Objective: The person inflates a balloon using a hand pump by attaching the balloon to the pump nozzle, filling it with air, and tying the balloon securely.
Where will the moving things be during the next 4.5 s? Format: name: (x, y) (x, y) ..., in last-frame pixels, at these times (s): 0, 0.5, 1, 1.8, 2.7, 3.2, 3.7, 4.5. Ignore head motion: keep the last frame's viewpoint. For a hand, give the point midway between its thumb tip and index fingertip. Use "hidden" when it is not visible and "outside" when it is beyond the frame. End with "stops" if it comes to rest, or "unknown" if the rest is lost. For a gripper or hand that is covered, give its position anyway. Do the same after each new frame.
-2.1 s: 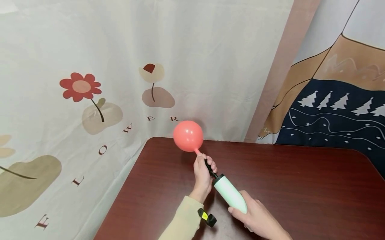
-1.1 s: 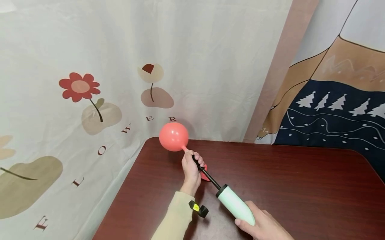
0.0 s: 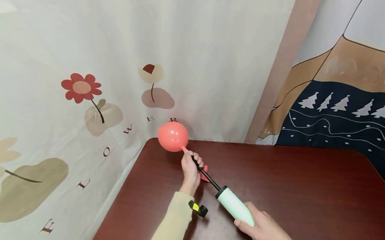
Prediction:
inflated red balloon: (173, 137) (188, 141) (170, 140) (184, 139) (188, 143) (181, 137) (179, 133) (185, 137)
mint green hand pump: (229, 200) (224, 190) (232, 202) (226, 192) (227, 193) (231, 197) (232, 200) (225, 189)
left hand: (187, 154) (201, 160) (184, 155) (197, 160) (203, 165) (198, 157) (192, 152) (200, 158)
right hand: (232, 215) (225, 205) (236, 217) (227, 206) (227, 205) (234, 210) (235, 214) (226, 201)

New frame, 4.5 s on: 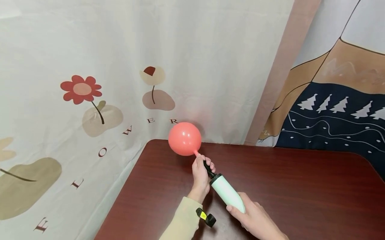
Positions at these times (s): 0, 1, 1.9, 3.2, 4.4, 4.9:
inflated red balloon: (185, 139) (187, 141) (182, 138) (191, 138) (244, 148) (249, 151)
mint green hand pump: (224, 190) (226, 195) (225, 195) (291, 191) (300, 200) (300, 200)
left hand: (200, 159) (200, 161) (191, 156) (194, 161) (222, 178) (229, 185)
right hand: (226, 202) (226, 207) (227, 207) (294, 201) (249, 180) (235, 175)

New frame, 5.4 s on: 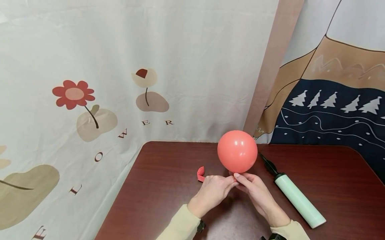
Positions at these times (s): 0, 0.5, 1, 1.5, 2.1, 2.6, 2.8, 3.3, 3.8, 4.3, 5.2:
inflated red balloon: (238, 151) (239, 152) (247, 148) (255, 140) (256, 136) (235, 138) (229, 143) (221, 154) (214, 159) (209, 174) (207, 187)
left hand: (230, 186) (230, 188) (228, 190) (225, 193) (233, 199) (225, 196) (220, 182) (227, 170) (228, 172) (223, 173) (219, 174)
right hand: (228, 175) (226, 175) (232, 168) (246, 159) (248, 156) (234, 160) (230, 165) (228, 171) (224, 176) (226, 176) (227, 178)

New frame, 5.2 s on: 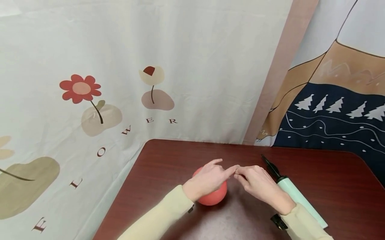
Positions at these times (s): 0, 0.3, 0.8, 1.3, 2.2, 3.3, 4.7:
inflated red balloon: (210, 187) (210, 173) (204, 179) (205, 180) (200, 175) (221, 201) (231, 192)
left hand: (223, 174) (222, 173) (223, 175) (220, 174) (214, 170) (238, 184) (220, 154)
right hand: (230, 179) (232, 174) (235, 177) (237, 176) (249, 180) (262, 149) (235, 168)

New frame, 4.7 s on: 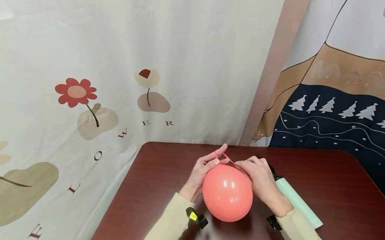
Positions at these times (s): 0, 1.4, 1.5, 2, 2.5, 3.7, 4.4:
inflated red balloon: (227, 193) (223, 190) (224, 194) (224, 203) (218, 204) (214, 200) (217, 202)
left hand: (216, 155) (230, 174) (230, 175) (225, 173) (225, 177) (221, 173) (225, 177)
right hand: (231, 169) (229, 171) (231, 168) (226, 170) (227, 177) unknown

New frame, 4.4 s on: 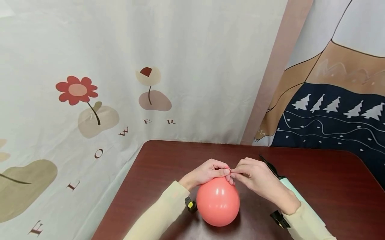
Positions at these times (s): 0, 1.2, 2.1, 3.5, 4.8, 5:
inflated red balloon: (218, 202) (221, 204) (223, 205) (227, 206) (215, 202) (219, 206)
left hand: (226, 177) (228, 179) (230, 182) (229, 178) (224, 189) (226, 186)
right hand: (226, 177) (231, 179) (232, 184) (235, 168) (230, 172) (231, 172)

